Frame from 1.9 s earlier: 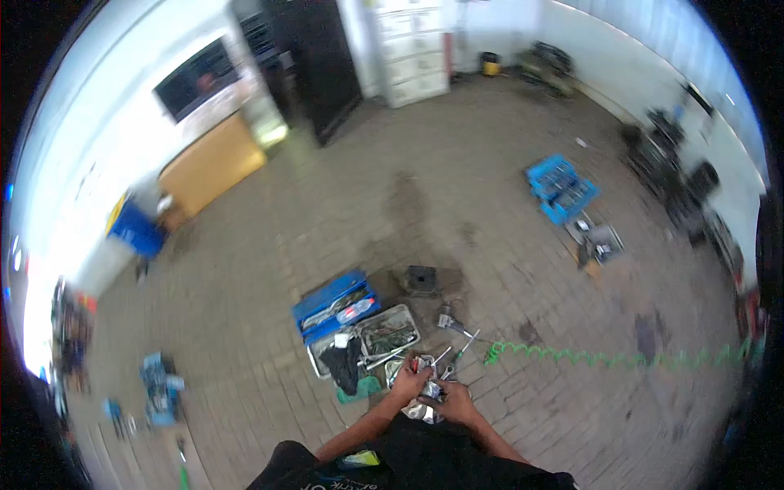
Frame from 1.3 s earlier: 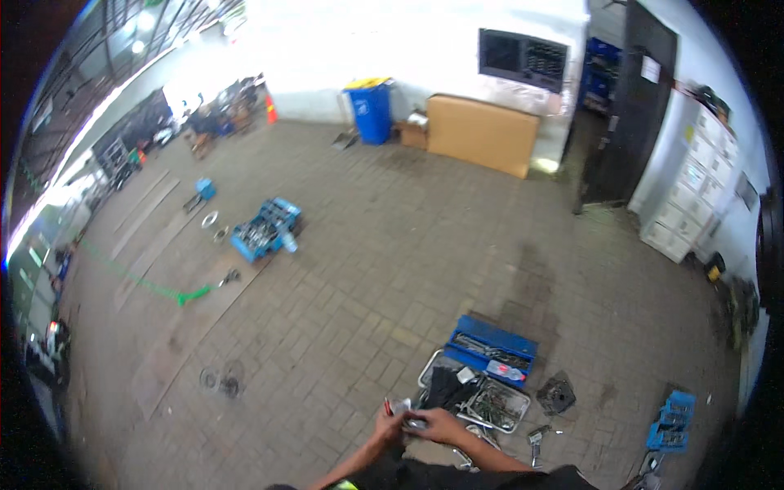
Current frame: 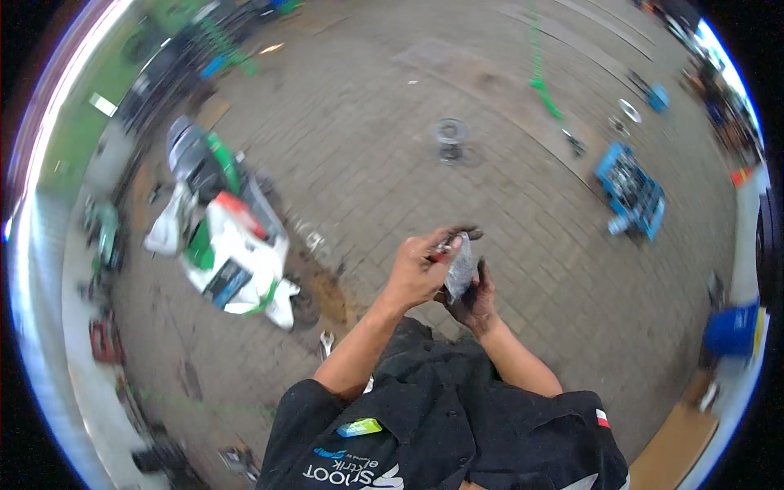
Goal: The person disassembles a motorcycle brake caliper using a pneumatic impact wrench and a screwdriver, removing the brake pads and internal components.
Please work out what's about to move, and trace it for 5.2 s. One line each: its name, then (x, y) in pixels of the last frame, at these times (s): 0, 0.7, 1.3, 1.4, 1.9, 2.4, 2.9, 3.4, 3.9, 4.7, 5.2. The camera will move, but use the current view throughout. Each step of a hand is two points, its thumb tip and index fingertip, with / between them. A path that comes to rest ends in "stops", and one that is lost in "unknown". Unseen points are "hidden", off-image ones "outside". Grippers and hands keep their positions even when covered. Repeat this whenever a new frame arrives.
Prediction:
clear plastic bag: (459, 269) (446, 347) (438, 384) (438, 386) (368, 327) (379, 333) (378, 352) stops
small orange screwdriver: (440, 251) (405, 379) (385, 350) (384, 349) (375, 334) (375, 329) (381, 395) (354, 355) (441, 328) (435, 318) (432, 313)
brake pads: (463, 279) (382, 312) (372, 275) (364, 276) (341, 299) (350, 304) stops
left hand: (456, 240)/(465, 228) (366, 382)/(364, 384) (400, 354)/(411, 353) (396, 349)/(405, 350) (353, 329)/(354, 330) (361, 333)/(357, 335) (367, 390)/(368, 395) (322, 351)/(313, 354) (390, 346)/(385, 348) (381, 339)/(378, 340) (337, 373)/(338, 375)
right hand: (486, 258)/(444, 257) (395, 315)/(388, 304) (379, 278)/(383, 274) (370, 279)/(372, 275) (354, 287)/(347, 296) (355, 294)/(349, 304) (348, 303)/(341, 307) (318, 347)/(314, 354) (336, 331)/(336, 337) (364, 325)/(368, 330) (311, 351)/(304, 355)

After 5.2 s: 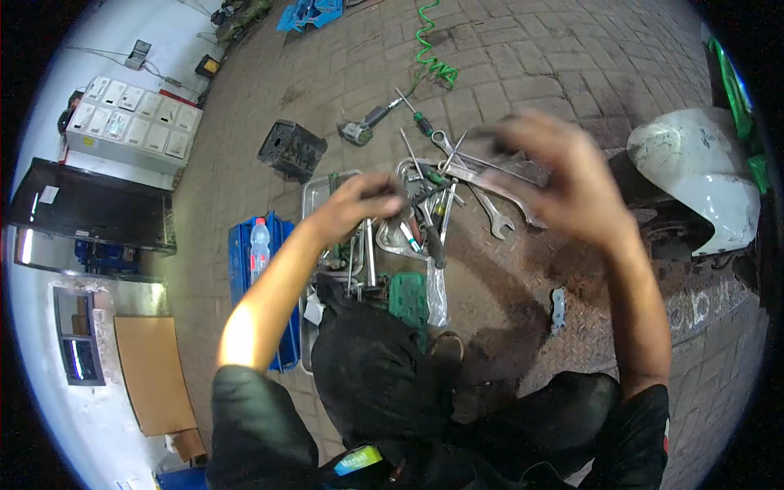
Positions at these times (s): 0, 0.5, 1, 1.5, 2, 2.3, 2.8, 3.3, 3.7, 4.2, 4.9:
pneumatic impact wrench: (359, 129) (359, 129) (359, 129) (359, 129) (355, 138) (395, 162) (555, 293) (580, 379) (605, 346) (569, 349) (581, 351)
green coiled air hose: (431, 64) (431, 64) (431, 64) (431, 64) (471, 49) (543, 94) (686, 169) (698, 410) (713, 343) (691, 308) (708, 274)
left hand: (388, 223)/(394, 211) (370, 317)/(349, 294) (406, 402)/(393, 391) (471, 443)/(463, 441) (410, 391)/(402, 387) (343, 259)/(345, 247) (367, 243)/(362, 229) (359, 242)/(350, 230) (340, 235)/(328, 225) (356, 228)/(343, 214) (367, 250)/(346, 244)
right hand: (490, 194)/(487, 146) (573, 215)/(581, 197) (462, 189)/(462, 178) (383, 128)/(364, 114) (376, 136)/(375, 127) (432, 186)/(423, 169) (564, 344)/(564, 301) (588, 408)/(597, 391) (612, 363)/(617, 351) (583, 353)/(583, 347) (603, 354)/(596, 333)

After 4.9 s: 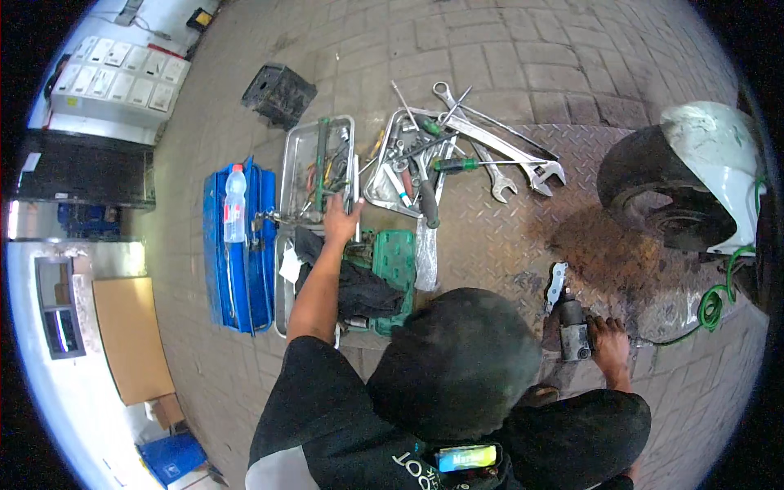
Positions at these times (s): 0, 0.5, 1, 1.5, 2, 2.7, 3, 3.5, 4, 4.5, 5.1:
pneumatic impact wrench: (575, 332) (574, 304) (581, 312) (584, 315) (581, 312) hidden hidden hidden (550, 332) (699, 323) (730, 330)
green coiled air hose: (715, 300) (715, 300) (715, 300) (715, 300) (715, 300) (715, 300) (715, 300) (715, 300) (696, 354) hidden hidden
black rag: (353, 284) (353, 284) (353, 284) (353, 284) (353, 284) (279, 311) (298, 337) (298, 336) (298, 336) hidden hidden
short chrome socket: hidden hidden hidden hidden hidden hidden hidden hidden (308, 280) (558, 150) (685, 176)
left hand: (353, 200)/(330, 192) (351, 263)/(341, 250) (405, 141)/(402, 131) (415, 147)/(413, 136) (380, 236)/(374, 215) (266, 312)/(256, 308) (293, 343)/(287, 329) (330, 291)/(333, 277) (331, 277)/(319, 269) (554, 150)/(540, 130) (689, 173)/(680, 151)
right hand: (594, 339)/(590, 316) (604, 317)/(602, 308) (609, 329)/(604, 311) (613, 331)/(600, 313) (609, 325)/(600, 311) (618, 306)/(624, 303) (614, 315)/(608, 302) (619, 320)/(612, 301) (565, 356)/(560, 329) (651, 406)/(635, 308) (694, 382)/(686, 294)

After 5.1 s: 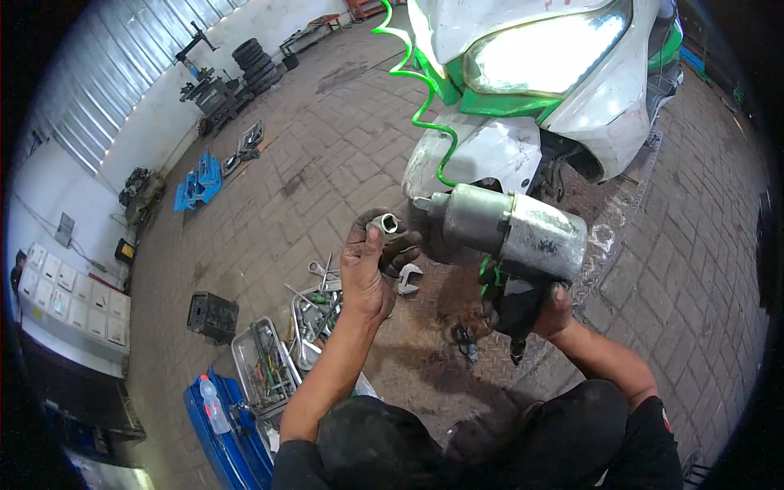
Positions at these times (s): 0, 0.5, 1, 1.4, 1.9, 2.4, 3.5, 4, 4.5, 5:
pneumatic impact wrench: (514, 239) (520, 265) (546, 291) (606, 250) (587, 240) (592, 241) (585, 275) (570, 267) (565, 268) (571, 272)
green coiled air hose: (423, 116) (438, 111) (438, 107) (456, 181) (444, 196) (449, 218) (459, 233) (446, 239) (436, 243) (420, 244)
short chrome socket: (386, 224) (393, 228) (486, 206) (564, 193) hidden hidden (549, 212) (543, 215) (537, 219) (543, 224)
left hand: (372, 227)/(382, 213) (395, 239)/(389, 199) (499, 184)/(521, 192) (572, 195)/(589, 205) (547, 185)/(566, 186) (554, 187)/(573, 192) (560, 217)/(565, 226) (534, 216)/(547, 223) (539, 221)/(550, 225) (528, 212)/(542, 216)
right hand: (551, 291)/(496, 259) (551, 328)/(501, 285) (515, 325)/(503, 302) (590, 267)/(588, 266) (568, 251)/(570, 249) (567, 252)/(570, 251) (559, 285)/(556, 282) (545, 280)/(545, 280) (540, 272)/(542, 273) (548, 286)/(547, 283)

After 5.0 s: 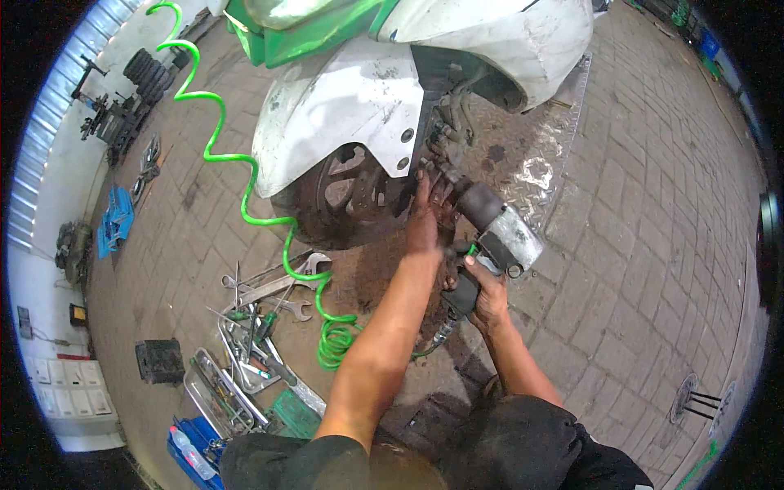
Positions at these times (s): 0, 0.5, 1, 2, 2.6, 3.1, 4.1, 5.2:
pneumatic impact wrench: (497, 233) (525, 298) (506, 284) (506, 284) (506, 284) (506, 284) (506, 284) (556, 279)
green coiled air hose: (292, 251) (315, 239) (381, 261) (381, 261) (381, 261) (381, 261) (381, 261) (347, 262)
short chrome socket: (451, 179) (508, 254) (544, 253) (544, 253) (544, 253) (544, 253) (544, 253) hidden
long steel socket: hidden hidden hidden hidden hidden hidden (368, 288) (502, 268)
left hand: (425, 172)/(446, 170) (459, 162)/(473, 158) (441, 126)/(451, 117) (356, 358)/(340, 345) (230, 399)/(220, 392) (216, 385)/(204, 383) (371, 309)/(372, 280) (522, 268)/(504, 263)
right hand: (469, 259)/(468, 253) (510, 312)/(499, 319) (494, 350)/(489, 359) (482, 336)/(479, 323) (451, 331)/(450, 316) (546, 250)/(556, 251) (476, 324)/(467, 328) (543, 291)/(527, 277)

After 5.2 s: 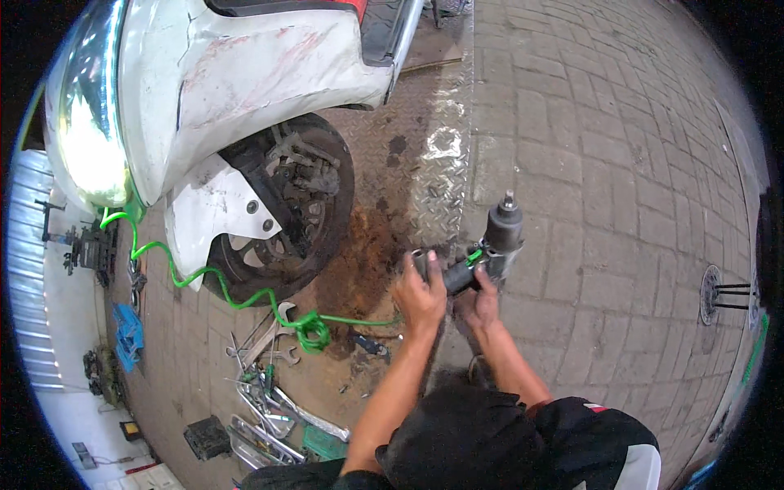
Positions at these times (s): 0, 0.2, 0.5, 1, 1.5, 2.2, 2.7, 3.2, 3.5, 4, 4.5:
pneumatic impact wrench: (496, 245) (540, 214) (592, 298) (486, 271) (420, 328) (400, 180) (391, 179) (399, 181) (434, 214) (529, 237) (457, 218)
green coiled air hose: (279, 312) (301, 325) (181, 303) (220, 242) (220, 247) (243, 268) (247, 285) (256, 279) (266, 284) (326, 298) (329, 314)
long steel socket: (420, 262) (401, 266) (269, 269) (271, 297) (302, 277) (298, 157) (297, 154) (304, 151) (263, 230) (217, 368) (276, 450)
left hand: (439, 255)/(423, 256) (379, 248)/(416, 255) (230, 259)/(268, 257) (226, 293)/(271, 268) (274, 260)/(313, 270) (312, 153)/(341, 130) (300, 145)/(318, 132) (305, 149)/(334, 136) (324, 157)/(346, 150) (230, 389)/(223, 360) (276, 448)/(274, 451)
right hand: (484, 263)/(466, 254) (528, 270)/(508, 216) (538, 352)/(518, 278) (470, 322)/(481, 301) (449, 340)/(497, 261) (383, 221)/(397, 206) (376, 224)/(392, 211) (380, 224)/(392, 212) (422, 253)/(422, 241) (429, 307)/(431, 303) (409, 322)/(416, 318)

